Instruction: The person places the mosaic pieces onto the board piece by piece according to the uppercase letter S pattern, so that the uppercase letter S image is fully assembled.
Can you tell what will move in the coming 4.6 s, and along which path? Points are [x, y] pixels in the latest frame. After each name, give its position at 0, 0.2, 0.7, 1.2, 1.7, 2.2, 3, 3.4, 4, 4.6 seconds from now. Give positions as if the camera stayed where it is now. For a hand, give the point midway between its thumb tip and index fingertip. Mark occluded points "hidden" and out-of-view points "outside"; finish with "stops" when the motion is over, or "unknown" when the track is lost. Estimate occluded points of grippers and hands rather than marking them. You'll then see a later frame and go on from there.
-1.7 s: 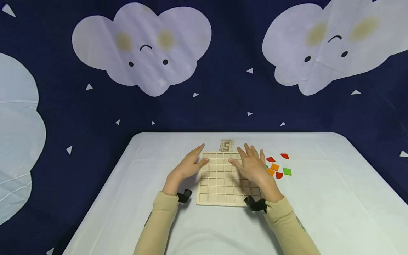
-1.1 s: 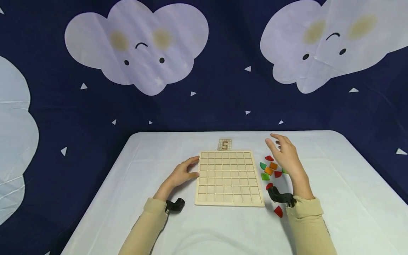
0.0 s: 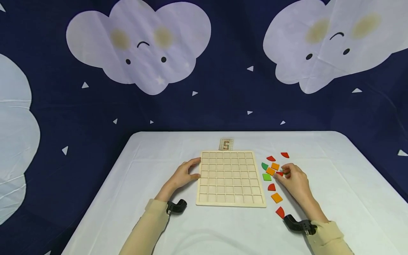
red quarter-circle tile: [280, 174] [280, 173] [277, 172] [276, 173] [278, 167] [267, 152] [242, 147] [237, 149] [234, 160] [234, 162]
right hand: [280, 172] [281, 173] [278, 171] [277, 173] [279, 167] [269, 150] [243, 144] [237, 148] [234, 159] [234, 157]

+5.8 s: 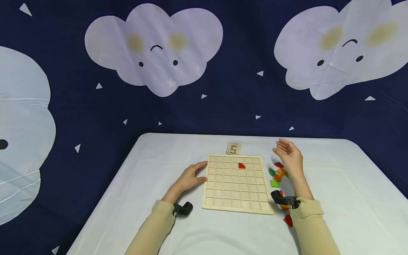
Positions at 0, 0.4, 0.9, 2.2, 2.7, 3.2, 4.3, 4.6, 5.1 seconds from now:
orange square tile: [280, 172] [280, 172] [280, 172] [283, 172] [282, 172] [283, 171] [281, 166] [278, 159] [260, 153]
right hand: [277, 143] [288, 151] [285, 167] [283, 169] [283, 170] [284, 167] [283, 162] [280, 156] [261, 150]

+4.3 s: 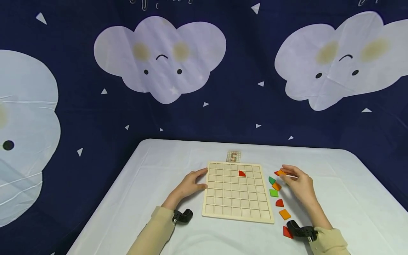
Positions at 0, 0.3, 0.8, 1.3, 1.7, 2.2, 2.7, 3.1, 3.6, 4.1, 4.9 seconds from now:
orange square tile: [281, 173] [278, 167] [260, 159] [248, 160] [239, 162] [235, 168] [234, 173] stops
right hand: [283, 170] [279, 164] [261, 157] [249, 158] [240, 161] [234, 166] [233, 171] [233, 172] [249, 154] [277, 159] [279, 171]

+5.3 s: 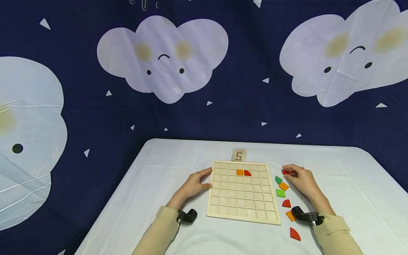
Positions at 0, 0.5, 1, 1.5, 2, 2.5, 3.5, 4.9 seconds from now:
red quarter-circle tile: [286, 172] [285, 173] [283, 174] [282, 172] [280, 161] [254, 155] [233, 167] [232, 172]
right hand: [286, 172] [286, 171] [286, 171] [286, 170] [283, 160] [257, 154] [235, 166] [253, 153]

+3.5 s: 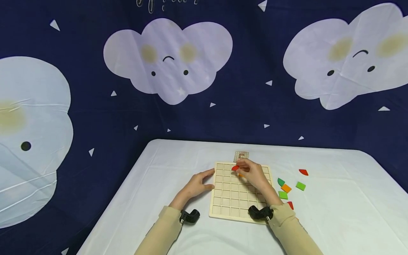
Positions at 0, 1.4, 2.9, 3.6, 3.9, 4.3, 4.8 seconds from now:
light green square tile: [300, 186] [300, 186] [301, 185] [303, 170] [282, 165] [251, 164] [235, 168]
right hand: [237, 167] [256, 154] [305, 185] [307, 169] [286, 164] [254, 163] [238, 167]

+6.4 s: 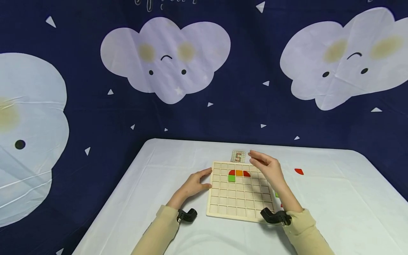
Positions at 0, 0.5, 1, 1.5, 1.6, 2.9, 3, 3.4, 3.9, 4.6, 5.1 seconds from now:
red quarter-circle tile: [299, 171] [299, 171] [299, 171] [299, 171] [299, 171] [297, 165] [296, 162] [280, 158] [258, 161] [240, 169] [233, 181]
right hand: [251, 156] [275, 157] [288, 166] [301, 161] [302, 161] [300, 163] [298, 161] [282, 156] [260, 159] [241, 168] [232, 180]

